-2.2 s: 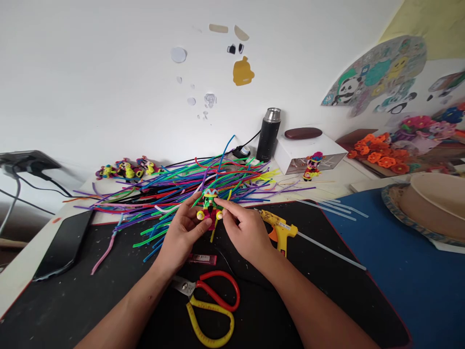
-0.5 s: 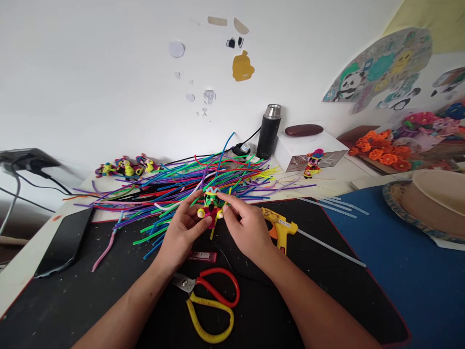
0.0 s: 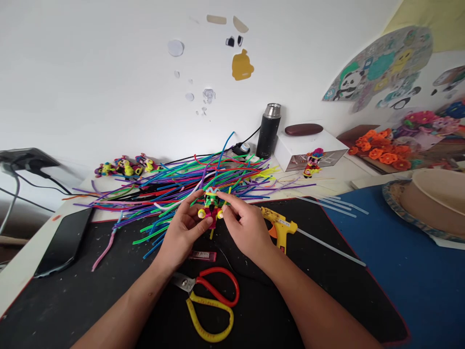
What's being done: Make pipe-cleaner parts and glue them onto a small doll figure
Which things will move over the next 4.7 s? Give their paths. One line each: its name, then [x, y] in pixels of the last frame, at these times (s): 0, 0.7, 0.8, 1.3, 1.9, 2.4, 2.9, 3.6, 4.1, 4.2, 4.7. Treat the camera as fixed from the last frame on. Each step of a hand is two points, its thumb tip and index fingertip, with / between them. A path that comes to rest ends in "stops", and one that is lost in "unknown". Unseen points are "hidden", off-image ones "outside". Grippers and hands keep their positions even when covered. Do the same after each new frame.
pipe-cleaner doll with green top and magenta skirt: [211, 207] [208, 204] [208, 204] [208, 204] [208, 204] [208, 204] [211, 220] [235, 230] [231, 228] stops
left hand: [214, 216]/[205, 192] [211, 214]/[201, 189] [211, 214]/[201, 189] [211, 214]/[201, 188] [210, 214]/[200, 189] [210, 213]/[201, 189] [215, 227]/[207, 205] [234, 238]/[232, 215] [230, 235]/[228, 213] [228, 234]/[226, 213] [287, 258]/[280, 243]
right hand: [226, 207]/[215, 193] [226, 207]/[215, 195] [226, 208]/[214, 195] [224, 209]/[213, 197] [225, 208]/[215, 193] [225, 209]/[213, 197] [235, 200]/[226, 196] [291, 243]/[277, 242] [291, 244]/[278, 243] [291, 244]/[279, 243] [298, 244]/[284, 244]

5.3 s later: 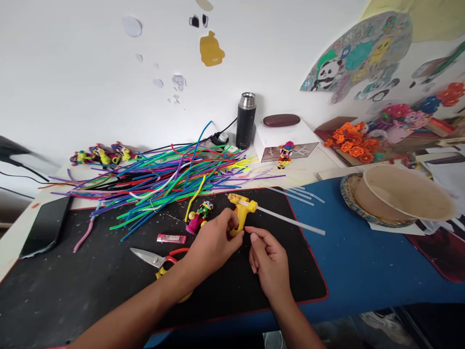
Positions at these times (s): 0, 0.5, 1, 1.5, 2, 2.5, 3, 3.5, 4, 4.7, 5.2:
yellow hot glue gun: [242, 208] [255, 227] [249, 222] [244, 219] [241, 216] [235, 223] [231, 228] [231, 229] [230, 229] [229, 227] [226, 226]
left hand: [239, 232]/[236, 229] [242, 262]/[246, 267] [205, 210]/[207, 212] [207, 210]/[209, 211] [205, 208]/[206, 212] [206, 207]/[207, 210] stops
right hand: [252, 232]/[244, 233] [250, 232]/[240, 232] [243, 223]/[232, 224] [240, 219]/[228, 226] [236, 216]/[226, 225] [225, 224]/[225, 237] [221, 232]/[227, 246] [222, 233]/[225, 244] [221, 233]/[225, 247] [220, 231]/[228, 246] [218, 229]/[227, 247]

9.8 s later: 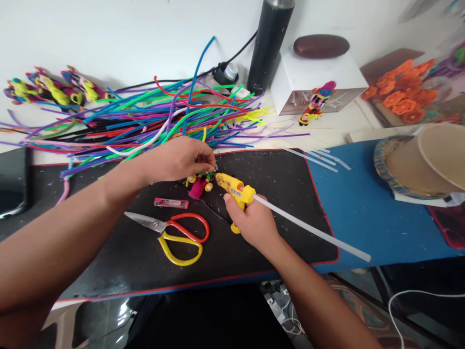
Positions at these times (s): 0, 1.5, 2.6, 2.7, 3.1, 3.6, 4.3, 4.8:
pipe-cleaner doll with green top and magenta skirt: [200, 183] [201, 184] [202, 184] [202, 184] [205, 180] [202, 180] [200, 180] [191, 160]
yellow hot glue gun: [237, 192] [253, 190] [253, 191] [254, 191] [255, 189] [261, 176] [256, 174] [250, 186]
left hand: [211, 167]/[212, 169] [212, 169]/[212, 167] [215, 171]/[216, 166] [215, 169]/[216, 164] [197, 155]/[193, 157] unknown
right hand: [227, 197]/[233, 211] [238, 194]/[236, 205] [237, 194]/[235, 203] [238, 194]/[235, 204] [240, 192]/[235, 202] [256, 171]/[242, 183] [252, 171]/[244, 188] [245, 196]/[249, 214]

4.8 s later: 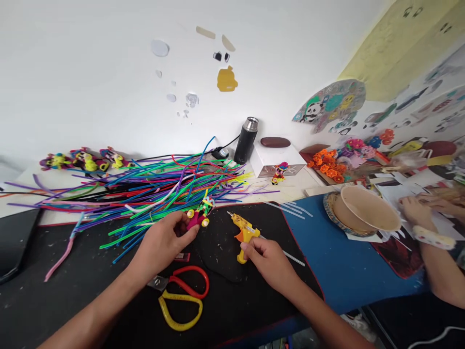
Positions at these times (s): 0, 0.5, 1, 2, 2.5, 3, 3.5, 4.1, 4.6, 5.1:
pipe-cleaner doll with green top and magenta skirt: [200, 214] [196, 205] [197, 207] [201, 210] [201, 210] [201, 210] [200, 211] [201, 211] [201, 221] [196, 232]
left hand: [198, 225]/[187, 231] [196, 216]/[185, 224] [194, 218]/[184, 225] [198, 221]/[187, 228] [198, 221]/[186, 229] [199, 221]/[187, 229] [199, 222]/[190, 229] [204, 224]/[196, 230] [188, 209]/[188, 201] [199, 215]/[201, 211]
right hand: [241, 242]/[245, 259] [216, 202]/[214, 209] [205, 200]/[207, 204] [209, 202]/[209, 207] [208, 203]/[209, 210] [209, 203]/[210, 211] [216, 204]/[211, 206] [208, 208]/[211, 220] [208, 213]/[212, 226] [202, 222]/[204, 232]

